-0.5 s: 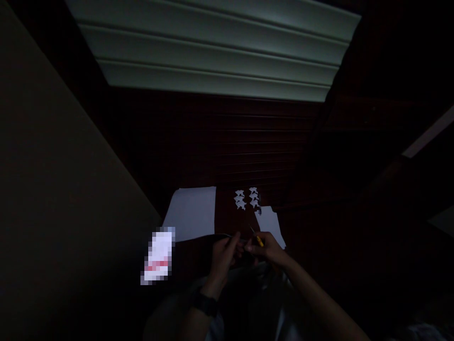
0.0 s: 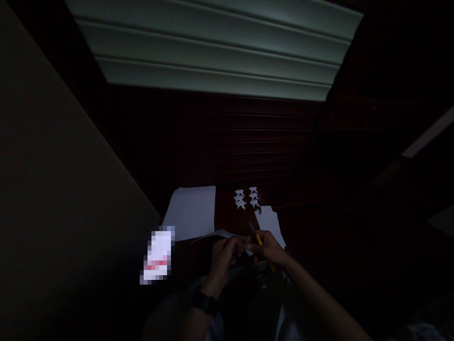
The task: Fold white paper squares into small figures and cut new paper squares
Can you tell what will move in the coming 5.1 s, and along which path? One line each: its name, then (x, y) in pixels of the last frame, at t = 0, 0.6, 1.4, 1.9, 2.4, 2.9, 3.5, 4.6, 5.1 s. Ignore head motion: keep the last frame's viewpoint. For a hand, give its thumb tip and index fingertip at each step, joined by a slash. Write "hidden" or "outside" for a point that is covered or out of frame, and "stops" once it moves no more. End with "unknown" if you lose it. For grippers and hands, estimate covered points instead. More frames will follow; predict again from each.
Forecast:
yellow utility knife: (260, 242) (262, 242) (265, 252) (256, 246) (268, 241) (255, 231) (257, 237) (260, 245) (260, 246)
white paper sheet: (223, 235) (223, 238) (233, 244) (225, 235) (228, 221) (219, 234) (220, 238) stops
left hand: (239, 238)/(241, 246) (237, 238)/(239, 246) (235, 259)/(235, 252) (231, 250)/(226, 241) (238, 239)/(235, 230) (235, 235)/(244, 237) (243, 241)/(245, 227) (244, 241)/(246, 228) unknown
right hand: (247, 247)/(248, 245) (254, 243)/(251, 239) (254, 234)/(256, 231) (252, 248)/(255, 237) (266, 244)/(266, 236) (258, 234)/(255, 230) (257, 241)/(252, 236) (259, 251)/(252, 243) (259, 251)/(253, 244)

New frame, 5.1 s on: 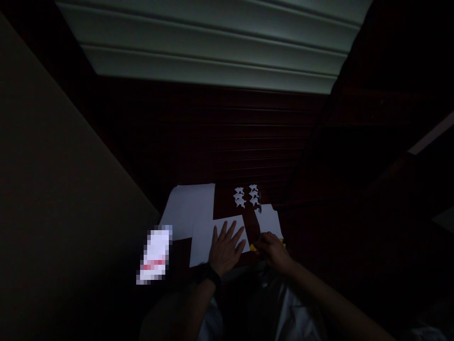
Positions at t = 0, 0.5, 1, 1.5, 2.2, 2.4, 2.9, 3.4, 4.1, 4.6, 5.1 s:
yellow utility knife: (260, 246) (260, 247) (261, 250) (262, 251) (258, 250) (258, 250) (258, 251) (257, 251) (258, 253) (255, 254) (253, 256)
right hand: (259, 252)/(253, 245) (259, 252)/(254, 247) (263, 255)/(257, 250) (263, 255)/(257, 247) (259, 254)/(254, 247) (259, 255)/(255, 244) (262, 255)/(256, 247) (259, 255)/(254, 249) (261, 256)/(255, 249) (257, 256)/(251, 250) (256, 258)/(251, 253)

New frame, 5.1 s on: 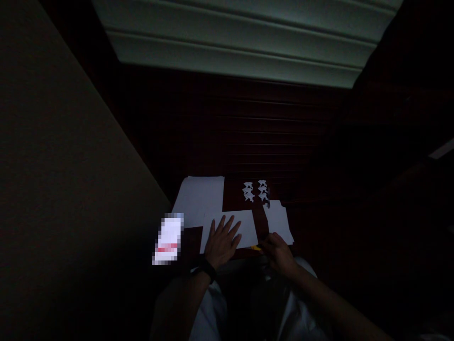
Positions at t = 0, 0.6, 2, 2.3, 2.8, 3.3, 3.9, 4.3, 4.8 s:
yellow utility knife: (261, 248) (258, 249) (256, 241) (254, 242) (252, 243) (252, 243) (248, 245) (246, 247) (243, 248)
left hand: (240, 237)/(243, 222) (241, 237)/(242, 222) (227, 237)/(228, 222) stops
right hand: (263, 251)/(259, 246) (261, 252)/(257, 247) (256, 245)/(255, 237) (255, 244)/(254, 239) (253, 246)/(250, 240) (254, 245)/(249, 240) (252, 248)/(247, 241) (250, 249)/(246, 242) (247, 251)/(243, 243)

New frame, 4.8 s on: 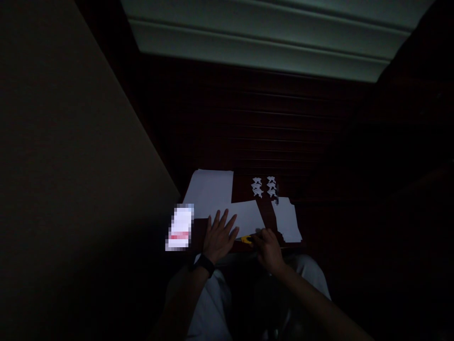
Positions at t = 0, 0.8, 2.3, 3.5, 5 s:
yellow utility knife: (252, 242) (254, 239) (243, 243) (239, 246) (238, 247)
left hand: (237, 230)/(238, 215) (226, 228)/(227, 214) (228, 229)/(228, 214) unknown
right hand: (256, 244)/(251, 237) (259, 243)/(254, 235) (247, 247)/(243, 239) (243, 248)/(239, 242) (243, 248)/(239, 244)

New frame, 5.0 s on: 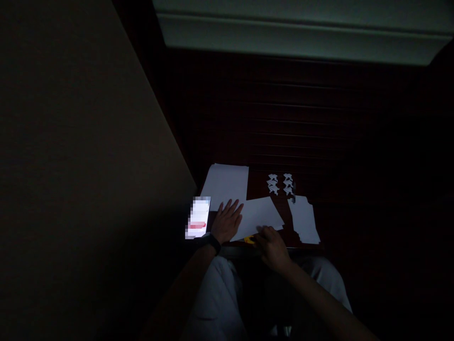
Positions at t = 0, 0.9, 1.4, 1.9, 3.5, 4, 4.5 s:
yellow utility knife: (253, 242) (251, 242) (274, 228) (302, 208) (302, 213) stops
white paper sheet: (250, 220) (251, 219) (251, 219) (256, 218) (254, 230) (263, 253) (290, 301)
right hand: (258, 243)/(254, 238) (258, 244)/(252, 238) (284, 236)/(279, 226) (304, 211)/(310, 214) (252, 235)/(248, 248) (275, 266)/(272, 269) (331, 318)/(317, 314)

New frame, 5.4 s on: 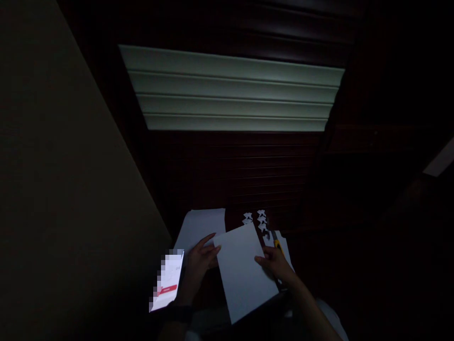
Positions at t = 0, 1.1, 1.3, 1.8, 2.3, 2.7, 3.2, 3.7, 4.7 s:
white paper sheet: (245, 271) (243, 251) (244, 255) (251, 257) (234, 243) (231, 249) (238, 255) (239, 248) (238, 244)
left hand: (220, 246)/(216, 236) (220, 241)/(224, 247) (220, 242)/(224, 247) (218, 240)/(222, 238) unknown

